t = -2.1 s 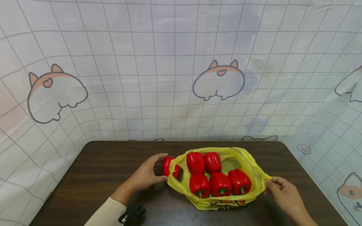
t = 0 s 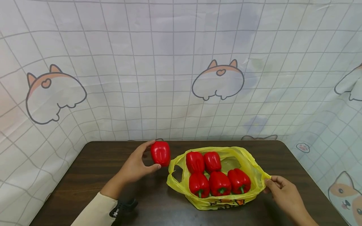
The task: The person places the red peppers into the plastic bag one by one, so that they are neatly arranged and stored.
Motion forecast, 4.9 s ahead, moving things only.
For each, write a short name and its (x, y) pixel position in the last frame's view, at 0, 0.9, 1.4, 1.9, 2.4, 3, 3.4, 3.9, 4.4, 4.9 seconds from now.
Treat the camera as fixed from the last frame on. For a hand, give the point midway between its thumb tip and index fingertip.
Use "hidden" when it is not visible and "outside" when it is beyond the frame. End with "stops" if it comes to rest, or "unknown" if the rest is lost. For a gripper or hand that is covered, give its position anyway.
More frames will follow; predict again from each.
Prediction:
red bell pepper: (161, 154) (188, 152) (196, 155) (202, 157) (212, 160) (220, 161) (222, 160) (228, 158) stops
left hand: (159, 153) (184, 152) (192, 153) (198, 154) (207, 157) (216, 159) (219, 158) (225, 156) (225, 155) (226, 153)

